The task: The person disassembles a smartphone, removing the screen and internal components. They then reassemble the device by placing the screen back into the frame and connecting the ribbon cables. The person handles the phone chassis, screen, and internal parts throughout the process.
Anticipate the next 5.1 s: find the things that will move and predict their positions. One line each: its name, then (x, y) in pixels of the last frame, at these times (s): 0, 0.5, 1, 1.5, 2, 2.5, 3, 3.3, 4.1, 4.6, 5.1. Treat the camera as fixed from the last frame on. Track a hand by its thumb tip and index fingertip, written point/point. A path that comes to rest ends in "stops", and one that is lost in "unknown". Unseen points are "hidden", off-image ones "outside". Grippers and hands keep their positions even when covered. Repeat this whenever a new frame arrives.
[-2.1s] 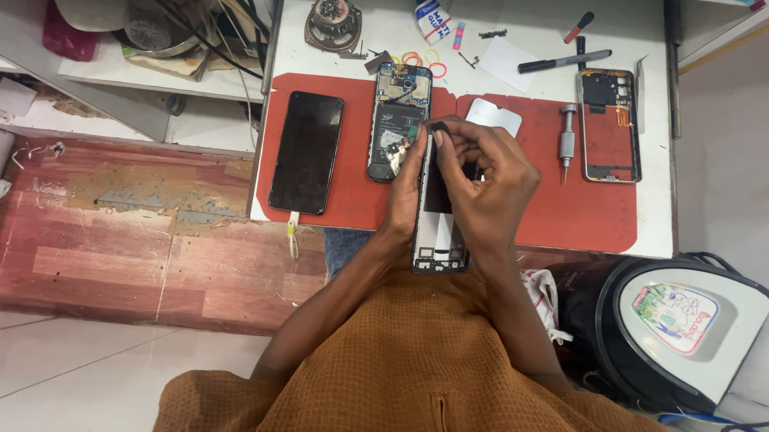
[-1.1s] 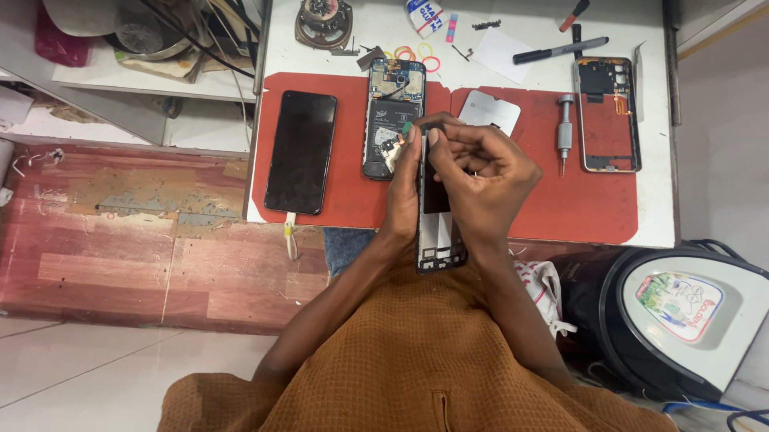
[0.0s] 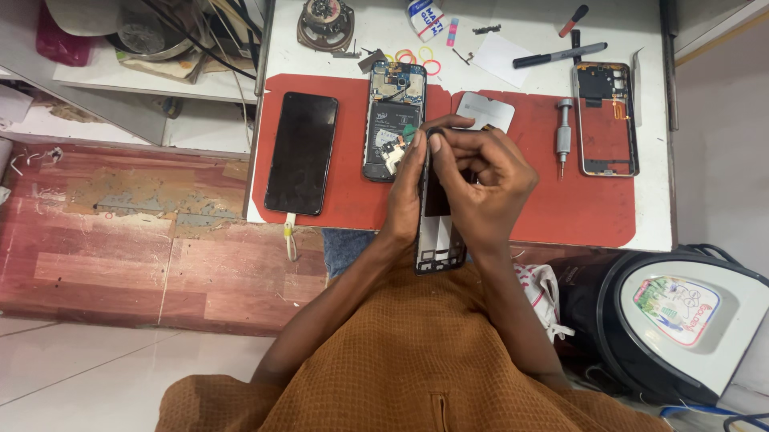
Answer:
small black scraper piece: (434, 130) (494, 125) (441, 132) (433, 139) (417, 186) (411, 210) (412, 219) (411, 239) (407, 262) (418, 243) (417, 257)
left hand: (412, 129)/(466, 122) (405, 129)/(467, 114) (409, 127)/(474, 117) (417, 127)/(467, 129) (407, 122)/(457, 129) (407, 123)/(452, 132) (404, 126)/(446, 135) (404, 125)/(446, 131) (399, 122)/(439, 136) (400, 121)/(441, 126) (397, 120)/(440, 125)
right hand: (439, 142)/(445, 135) (496, 139)/(501, 126) (446, 144)/(454, 125) (437, 147)/(439, 127) (418, 197)/(418, 183) (422, 225)/(416, 206) (420, 236)/(418, 216) (419, 250)/(416, 235) (418, 271)/(408, 255) (425, 251)/(426, 234) (431, 263)/(424, 251)

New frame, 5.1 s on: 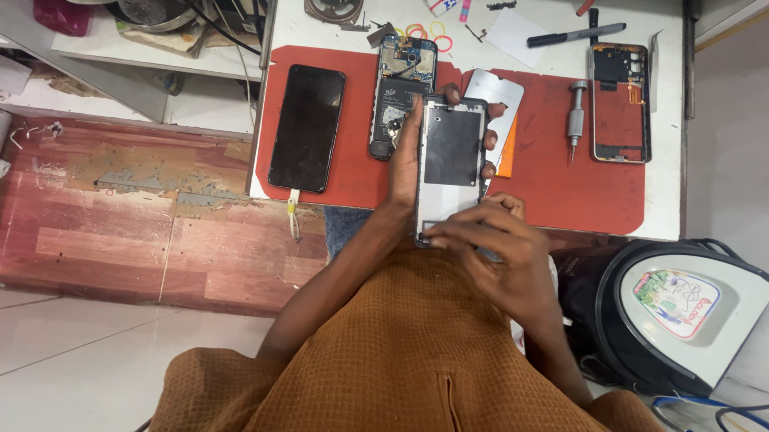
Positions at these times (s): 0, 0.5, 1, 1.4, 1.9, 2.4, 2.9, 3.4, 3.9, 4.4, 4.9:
black and silver phone chassis: (451, 174) (452, 178) (450, 177) (449, 177) (449, 180) (450, 180) (448, 185) (446, 182) (443, 142) (429, 115) (418, 108)
small black scraper piece: (427, 238) (440, 147) (430, 148) (429, 147) (429, 149) (428, 149) (416, 205) (412, 230) (407, 194) (401, 169) (394, 161)
left hand: (411, 96)/(455, 102) (420, 98)/(470, 110) (416, 100)/(465, 109) (415, 98)/(465, 107) (416, 99)/(463, 110) (418, 97)/(460, 110) (415, 101)/(454, 116) (415, 99)/(453, 115) (411, 59)/(451, 69) (397, 29)/(440, 35) (382, 29)/(438, 14)
right hand: (441, 244)/(434, 232) (448, 157)/(454, 136) (436, 157)/(443, 137) (436, 156)/(441, 136) (436, 157)/(440, 138) (436, 158)/(441, 139) (419, 216)/(416, 201) (426, 242)/(423, 223) (417, 203)/(416, 184) (407, 175)/(408, 154) (401, 164)/(402, 145)

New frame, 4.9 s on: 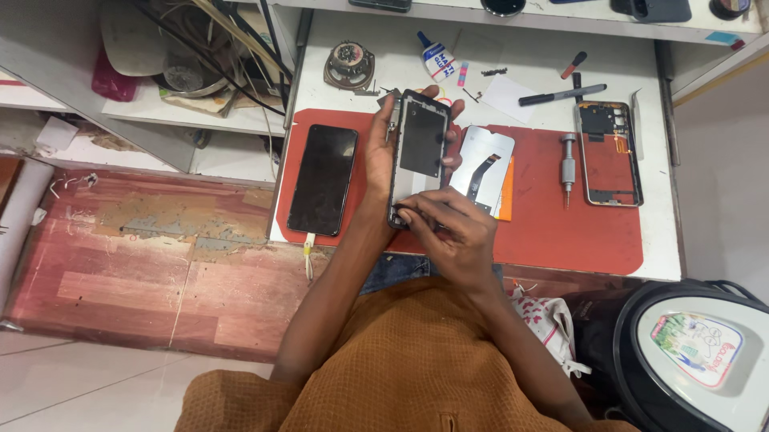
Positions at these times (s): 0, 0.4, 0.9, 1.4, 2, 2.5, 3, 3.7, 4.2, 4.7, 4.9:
black and silver phone chassis: (419, 162) (419, 166) (416, 168) (414, 169) (421, 176) (430, 202) (468, 146) (480, 150) (481, 153) stops
small black scraper piece: (398, 209) (399, 204) (398, 206) (390, 225) (398, 238) (483, 167) (486, 158) (492, 143) (433, 136) stops
left hand: (387, 98)/(434, 86) (399, 101)/(431, 97) (396, 107)/(423, 102) (395, 109)/(424, 103) (401, 110)/(430, 107) (433, 130)/(461, 96) (456, 158)/(457, 112) (487, 191)/(454, 123) (481, 184)/(457, 124) (481, 181)/(461, 131) (480, 180)/(459, 134)
right hand: (404, 211)/(405, 195) (404, 211)/(404, 194) (404, 213)/(404, 195) (398, 230)/(393, 217) (415, 241)/(397, 230) (491, 170)/(486, 162) (538, 151)/(536, 142) (500, 150)/(509, 133) (439, 145)/(446, 126) (440, 149)/(447, 134) (438, 151)/(446, 135)

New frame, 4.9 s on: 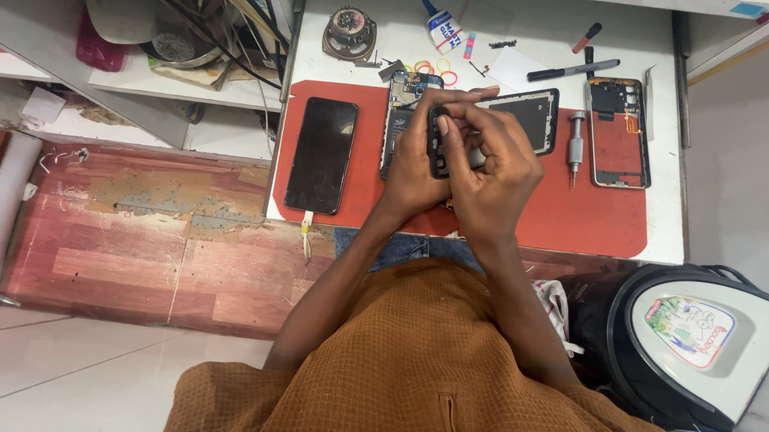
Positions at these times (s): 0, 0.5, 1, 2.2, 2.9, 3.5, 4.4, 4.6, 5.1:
black and silver phone chassis: (494, 132) (494, 138) (499, 141) (502, 148) (496, 155) (494, 158) stops
small black scraper piece: (440, 113) (442, 115) (439, 124) (442, 151) (436, 173) (436, 159) (442, 157) (437, 163) (464, 139)
left hand: (489, 155)/(469, 105) (489, 158)/(468, 110) (484, 166)/(464, 108) (491, 184)/(476, 112) (485, 197)/(473, 119) (487, 188)/(475, 121) (484, 188)/(475, 126) (485, 192)/(475, 123) (487, 207)/(482, 123)
right hand: (446, 123)/(455, 105) (450, 120)/(456, 101) (448, 130)/(452, 110) (454, 154)/(453, 139) (448, 179)/(444, 161) (443, 167)/(446, 148) (450, 165)/(457, 147) (446, 171)/(450, 153) (475, 148)/(482, 126)

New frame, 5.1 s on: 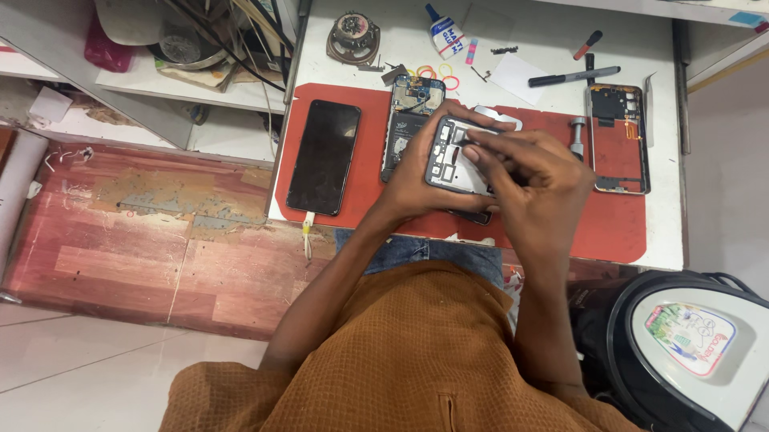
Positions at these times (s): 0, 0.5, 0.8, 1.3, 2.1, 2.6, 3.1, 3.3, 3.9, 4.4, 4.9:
black and silver phone chassis: (495, 164) (500, 167) (498, 167) (496, 170) (489, 171) (485, 170) (479, 179) (455, 173) stops
small black scraper piece: (465, 142) (453, 125) (450, 125) (445, 131) (424, 188) (431, 173) (505, 133) (511, 121) (478, 104) (463, 127) (456, 133)
left hand: (487, 208)/(483, 126) (481, 201)/(469, 119) (480, 203)/(468, 116) (484, 208)/(469, 122) (477, 195)/(461, 136) (476, 200)/(465, 135) (474, 209)/(468, 99) (438, 136)/(469, 82) (440, 126)/(478, 100) (443, 129)/(476, 110) (438, 121)/(482, 125)
right hand: (475, 150)/(483, 129) (455, 137)/(465, 108) (454, 135)/(465, 111) (451, 141)/(456, 120) (434, 194)/(432, 175) (436, 182)/(439, 161) (504, 145)/(507, 132) (512, 130)/(521, 116) (480, 115)/(491, 98) (470, 133)/(475, 116) (463, 141)/(468, 122)

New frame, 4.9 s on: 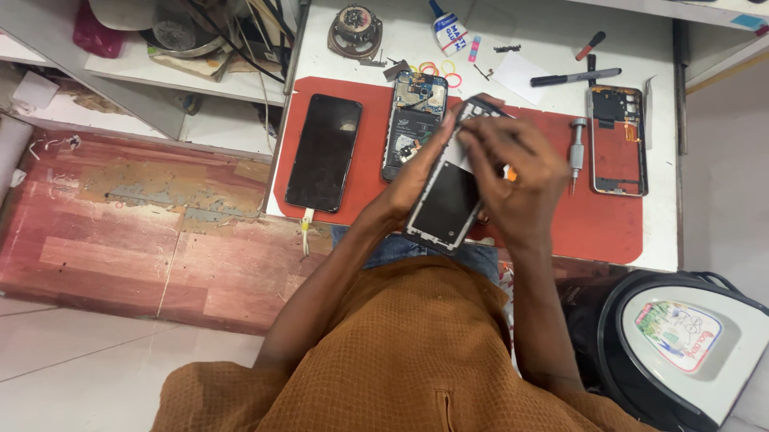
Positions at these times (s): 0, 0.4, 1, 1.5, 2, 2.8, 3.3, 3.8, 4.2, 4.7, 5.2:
black and silver phone chassis: (459, 173) (456, 174) (454, 174) (456, 168) (448, 166) (452, 168) (453, 170) (453, 171) (453, 175) (450, 171) (439, 167)
small black scraper piece: (461, 128) (454, 136) (441, 145) (431, 160) (417, 197) (480, 125) (466, 98) (462, 98) (460, 105) (438, 142) (411, 184)
left hand: (443, 116)/(486, 121) (438, 122)/(478, 117) (438, 115)/(476, 110) (428, 110)/(453, 97) (418, 103)/(461, 99) (425, 105)/(484, 123) (430, 111)/(482, 127) (431, 113)/(462, 102) (434, 113)/(463, 99) (422, 117)/(451, 102) (407, 103)/(465, 122)
right hand: (468, 137)/(474, 118) (460, 141)/(467, 124) (446, 151)/(456, 133) (435, 168)/(440, 149) (419, 210)/(421, 197) (487, 134)/(490, 114) (473, 109)/(480, 91) (466, 108)/(473, 90) (465, 113)/(470, 94) (442, 153)/(441, 138) (416, 194)/(417, 175)

